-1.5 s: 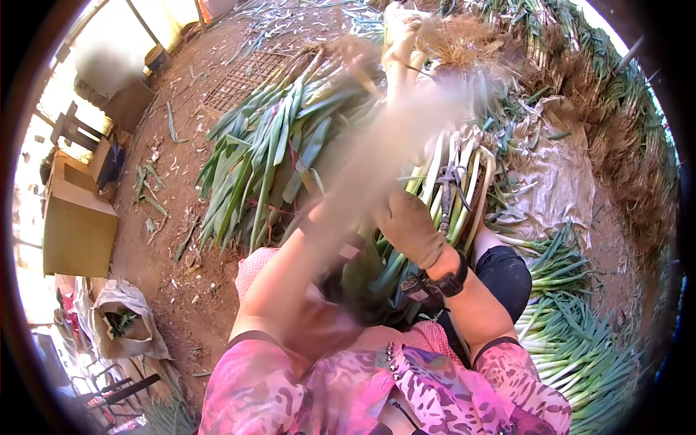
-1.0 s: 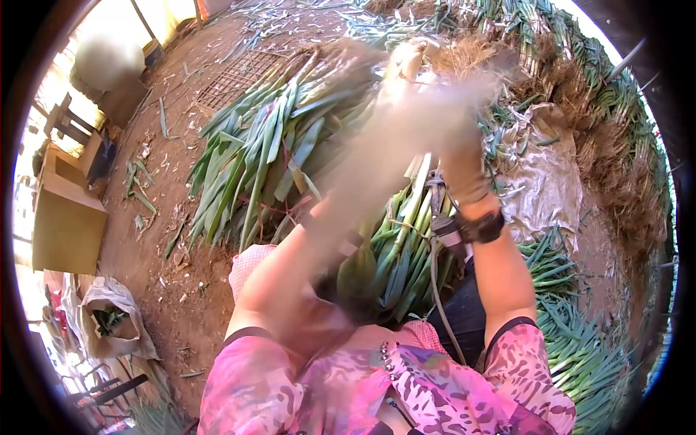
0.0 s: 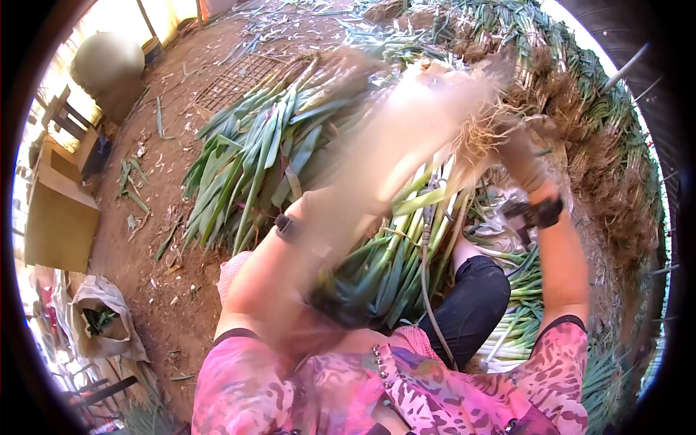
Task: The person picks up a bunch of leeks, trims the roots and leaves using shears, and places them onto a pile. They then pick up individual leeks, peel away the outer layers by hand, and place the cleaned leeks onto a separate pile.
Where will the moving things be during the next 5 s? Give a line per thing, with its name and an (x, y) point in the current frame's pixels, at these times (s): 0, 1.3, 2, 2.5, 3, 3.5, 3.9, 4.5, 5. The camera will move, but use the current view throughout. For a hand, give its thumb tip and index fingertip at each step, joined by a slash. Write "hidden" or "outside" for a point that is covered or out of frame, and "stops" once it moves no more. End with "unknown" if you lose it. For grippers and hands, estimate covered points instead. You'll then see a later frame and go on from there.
bunch of leeks with roots: (383, 190) (385, 194) (386, 191) (381, 183) (350, 177) (354, 174) (324, 168) (345, 175) (334, 172)
left hand: (394, 191)/(393, 196) (399, 203)/(382, 187) (403, 205)/(396, 200) (396, 190)/(388, 193) (370, 168)/(362, 175) (369, 162)/(362, 165) (347, 154)/(340, 152) (357, 194)/(356, 184) (353, 171)/(349, 170)
right hand: (481, 121)/(471, 113) (494, 85)/(489, 71) (503, 153)/(505, 142) (479, 117)/(480, 110) (414, 174)/(418, 171) (360, 202)/(371, 184) (352, 278)/(351, 265) (386, 145)/(378, 137) (459, 116)/(466, 108)

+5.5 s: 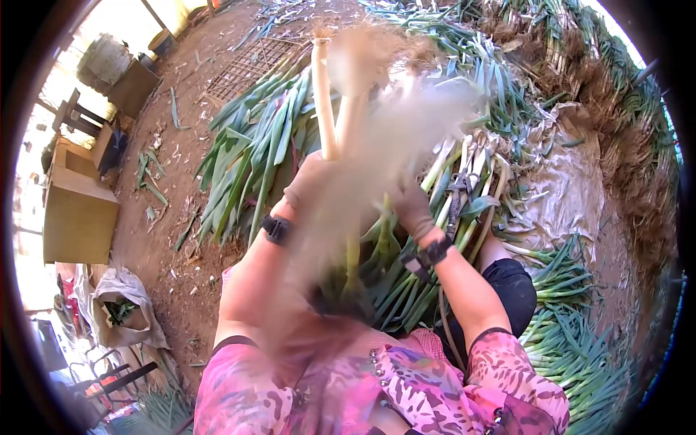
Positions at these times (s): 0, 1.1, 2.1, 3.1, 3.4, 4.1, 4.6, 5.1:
bunch of leeks with roots: (346, 169) (362, 182) (277, 148) (582, 391) hidden outside (570, 400) (570, 400)
metal shears with hose: (459, 192) (459, 192) (459, 192) (459, 192) (459, 192) (459, 192) (459, 192) (522, 258)
left hand: (363, 163)/(364, 160) (390, 196)/(384, 179) (74, 211)/(211, 50) (585, 395)/(614, 367) (634, 323)/(649, 287) (495, 277)/(493, 266) (424, 274)/(416, 268) (445, 257)/(431, 228)
right hand: (385, 183)/(390, 180) (522, 59)/(517, 59) (406, 335)/(404, 312) (624, 361)/(624, 360) unknown

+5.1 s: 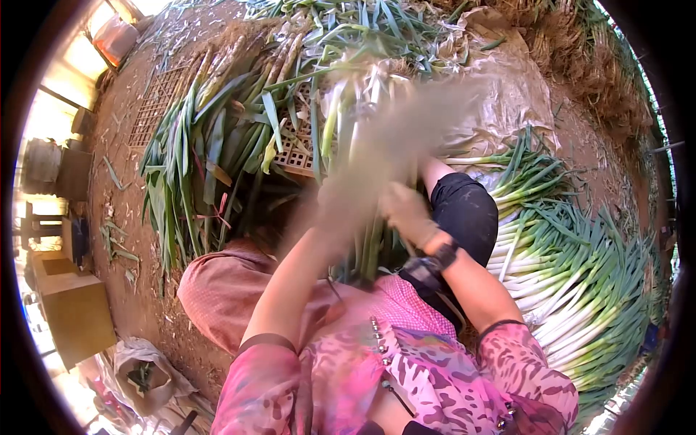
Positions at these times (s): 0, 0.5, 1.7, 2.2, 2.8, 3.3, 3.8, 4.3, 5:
bunch of leeks with roots: (364, 163) (362, 162) (350, 165) (348, 157) (362, 165) (337, 164) (335, 169) (314, 154) (303, 173)
metal shears with hose: (461, 167) (537, 205) hidden hidden hidden hidden hidden hidden hidden
left hand: (366, 190)/(341, 168) (349, 166)/(332, 158) (364, 163)/(348, 160) (359, 146)/(358, 148) (357, 152)/(350, 152) (334, 151)/(342, 157) (323, 169)/(329, 159) (327, 133)/(327, 124) (317, 182)/(322, 170)
right hand: (382, 191)/(379, 196) (535, 211)/(529, 212) (371, 163)/(385, 158) (387, 132)/(383, 132) (361, 137)/(360, 133) (378, 126)/(384, 115) (355, 134)/(363, 133) (312, 181)/(309, 150) (379, 13)/(372, 11)

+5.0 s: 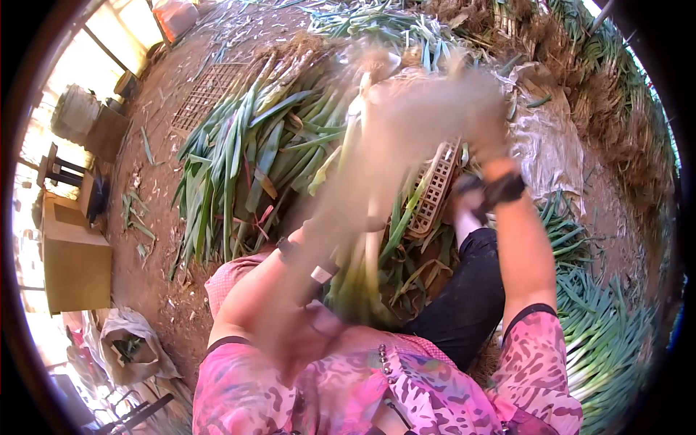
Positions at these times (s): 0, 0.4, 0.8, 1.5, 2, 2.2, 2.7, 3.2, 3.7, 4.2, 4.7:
bunch of leeks with roots: (364, 212) (380, 208) (373, 220) (368, 211) (371, 221) (373, 215) (391, 216) (401, 225) (365, 213) (345, 193) (357, 188)
left hand: (379, 226)/(382, 214) (370, 251)/(387, 214) (376, 250)/(387, 231) (386, 225)/(379, 206) (385, 246)/(371, 220) (391, 226)/(366, 213) (400, 237)/(373, 214) (408, 252)/(384, 229) (368, 229)/(369, 211) (344, 179)/(352, 176) (328, 158)/(340, 169)
right hand: (466, 77)/(459, 72) (405, 154)/(404, 138) (516, 44)/(518, 43) (401, 97)/(396, 74) (516, 17)/(519, 27) (441, 86)/(451, 69) (450, 59)/(458, 62) (398, 111)/(408, 111) (551, 55)/(551, 65) (347, 154)/(349, 143) (387, 132)/(371, 137)

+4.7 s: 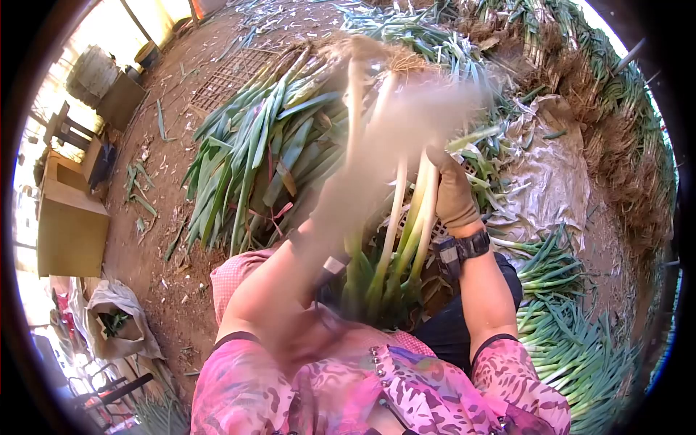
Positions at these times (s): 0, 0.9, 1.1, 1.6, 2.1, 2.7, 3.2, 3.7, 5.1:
bunch of leeks with roots: (391, 201) (407, 217) (409, 215) (409, 221) (401, 221) (373, 207) (376, 199) (377, 198) outside
left hand: (367, 167)/(374, 179) (420, 238)/(420, 222) (421, 230)/(419, 213) (424, 232)/(418, 222) (413, 226)/(398, 213) (386, 214)/(385, 211) (386, 213)/(387, 211) (396, 214)/(397, 209) unknown
right hand: (431, 152)/(412, 153) (444, 157)/(437, 145) (433, 159)/(439, 126) (523, 53)/(524, 43) (480, 56)/(491, 59) (480, 154)/(488, 150) (454, 197)/(468, 200) (400, 219)/(409, 212) (355, 296)/(353, 279)

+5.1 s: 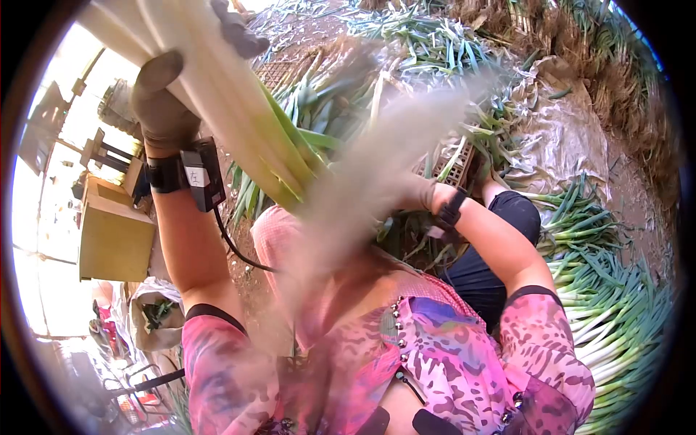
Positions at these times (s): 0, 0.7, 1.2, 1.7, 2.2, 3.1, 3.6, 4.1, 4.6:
bunch of leeks with roots: (245, 125) (502, 183) (647, 292) (603, 409) (603, 404) hidden hidden hidden hidden
left hand: (160, 62)/outside (475, 203)/(488, 213) (637, 245)/(656, 195) (577, 180)/(577, 165) (459, 201)/(457, 197) (389, 135)/(369, 119) (422, 159)/(415, 150) (411, 59)/(405, 54) (439, 241)/(428, 257)
right hand: (375, 203)/(372, 194) (492, 188)/(490, 180) unknown

